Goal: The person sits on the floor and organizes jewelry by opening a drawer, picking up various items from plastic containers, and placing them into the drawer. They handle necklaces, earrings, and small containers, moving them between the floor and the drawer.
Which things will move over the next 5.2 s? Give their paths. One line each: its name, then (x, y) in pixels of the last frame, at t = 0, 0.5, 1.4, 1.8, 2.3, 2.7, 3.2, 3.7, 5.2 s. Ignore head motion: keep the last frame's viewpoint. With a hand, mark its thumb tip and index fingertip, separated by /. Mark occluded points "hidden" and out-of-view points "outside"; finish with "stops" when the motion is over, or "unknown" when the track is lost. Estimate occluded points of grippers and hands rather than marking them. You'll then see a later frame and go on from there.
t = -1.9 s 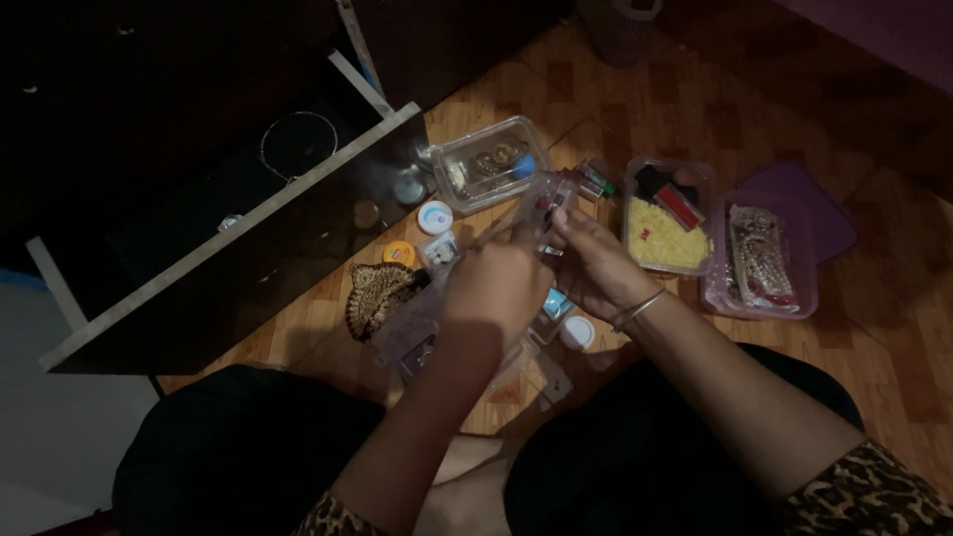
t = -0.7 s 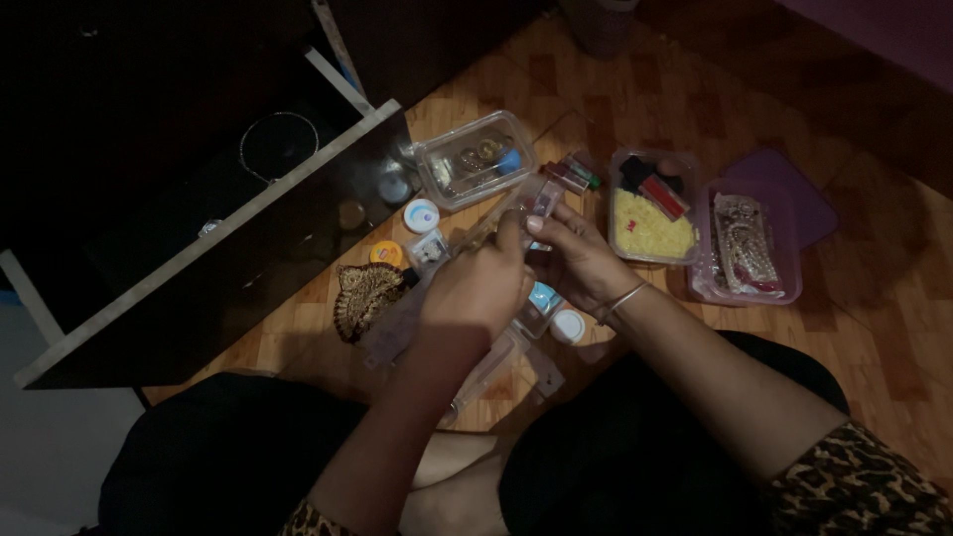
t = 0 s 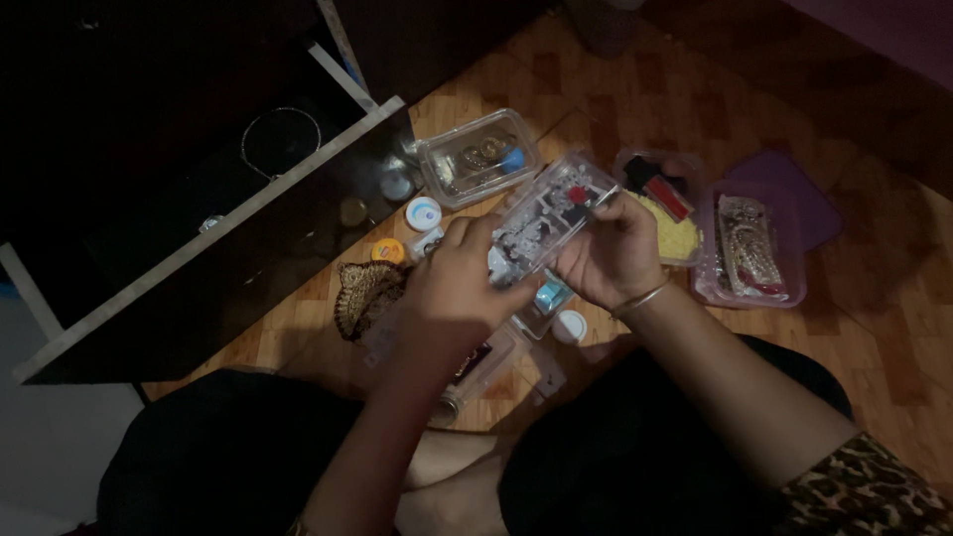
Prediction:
narrow clear box of silver earrings with red stud: (545, 217) (519, 225) (515, 242) (503, 237) (444, 262) (315, 274) (191, 274) (151, 231) (115, 254)
left hand: (536, 282)/(493, 221) (507, 286)/(466, 208) (509, 292)/(471, 217) (476, 289)/(420, 201) (408, 323)/(339, 266) (274, 350)/(179, 311) (149, 368)/(8, 363) outside outside
right hand: (595, 208)/(545, 190) (559, 271)/(569, 144) (544, 282)/(547, 182) (537, 274)/(548, 175) (493, 291)/(479, 196) (362, 262)/(348, 180) (214, 210)/(216, 185) (163, 169)/(162, 169) (164, 276)/(183, 257)

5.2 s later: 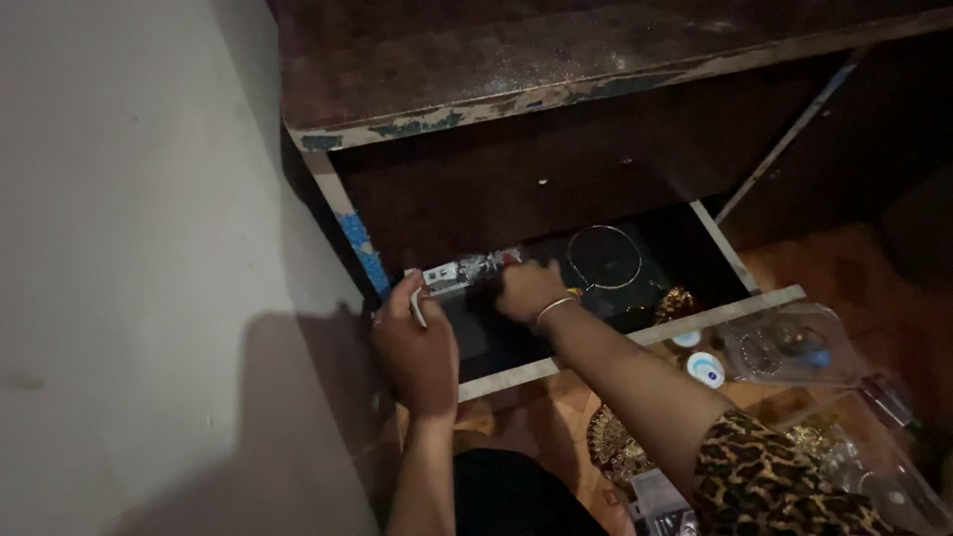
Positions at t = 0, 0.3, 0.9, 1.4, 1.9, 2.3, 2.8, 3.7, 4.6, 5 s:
narrow clear box of silver earrings with red stud: (469, 270) (474, 269) (471, 264) (517, 259) stops
large clear hinged jewelry case: (789, 469) (789, 469) (789, 469) (789, 469) (789, 469) (789, 469) (789, 469) (869, 499) outside outside
left hand: (421, 294)/(419, 274) (430, 294)/(428, 277) (436, 300)/(437, 282) (546, 292)/(544, 245) (770, 367)/(783, 316) (785, 435)/(782, 410) (687, 471)/(649, 465) (730, 432)/(707, 406) (754, 483)/(754, 455) (691, 438)/(694, 400)
right hand: (507, 305)/(516, 296) (495, 323)/(488, 285) (485, 319)/(493, 290) (662, 346)/(654, 275) (946, 481)/outside outside (936, 508)/(911, 483) (900, 528)/outside outside (887, 482)/(903, 453)

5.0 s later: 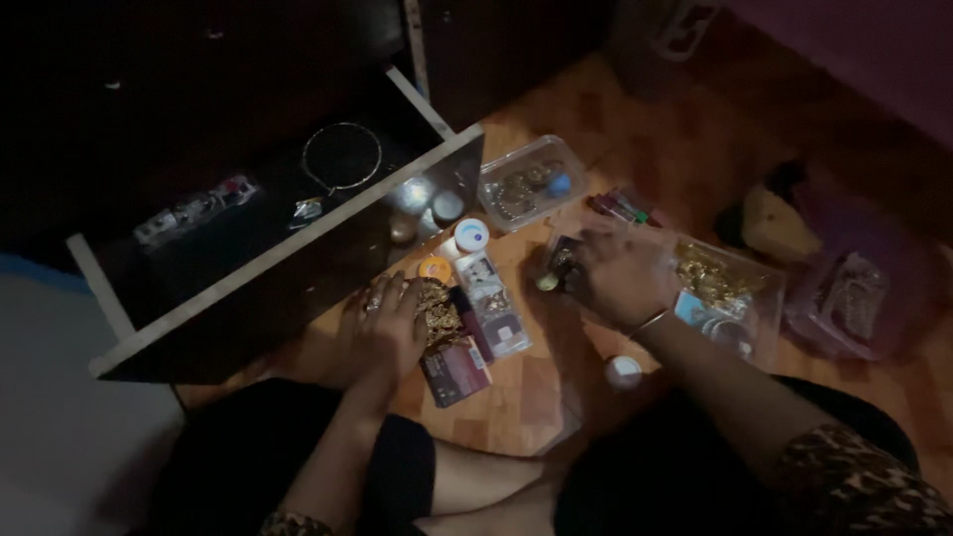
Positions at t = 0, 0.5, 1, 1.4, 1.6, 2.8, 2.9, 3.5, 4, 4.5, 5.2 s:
narrow clear jewelry box with black card: (491, 304) (493, 297) (517, 293) (580, 273) (608, 270) (591, 268) (588, 267) (586, 268) (586, 268) (591, 273) (598, 277)
left hand: (420, 316)/(416, 280) (427, 327)/(423, 289) (431, 329)/(426, 302) (524, 298)/(466, 222) (559, 293)/(521, 217) (545, 281)/(538, 270) (550, 278)/(549, 269) (544, 281)/(546, 269) (541, 290)/(544, 284) (549, 300)/(535, 282) (591, 332)/(553, 248)
right hand: (576, 281)/(582, 252) (504, 331)/(532, 295) (539, 304)/(540, 301) (637, 274)/(610, 263) (670, 255)/(638, 246) (646, 274)/(627, 261) (646, 273)/(626, 262) (640, 274)/(618, 260) (636, 279)/(619, 261) (637, 277)/(617, 263) (694, 232)/(630, 238)

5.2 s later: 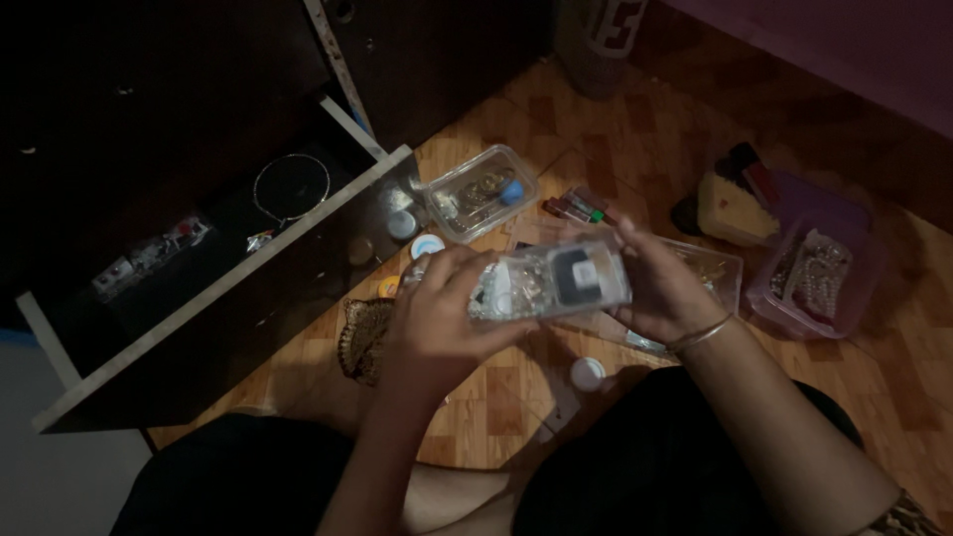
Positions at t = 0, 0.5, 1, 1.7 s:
narrow clear jewelry box with black card: (536, 281) (550, 272) stops
right hand: (619, 228)/(568, 240) (572, 311)/(551, 245) (575, 302)/(558, 250) (571, 319)/(556, 228)

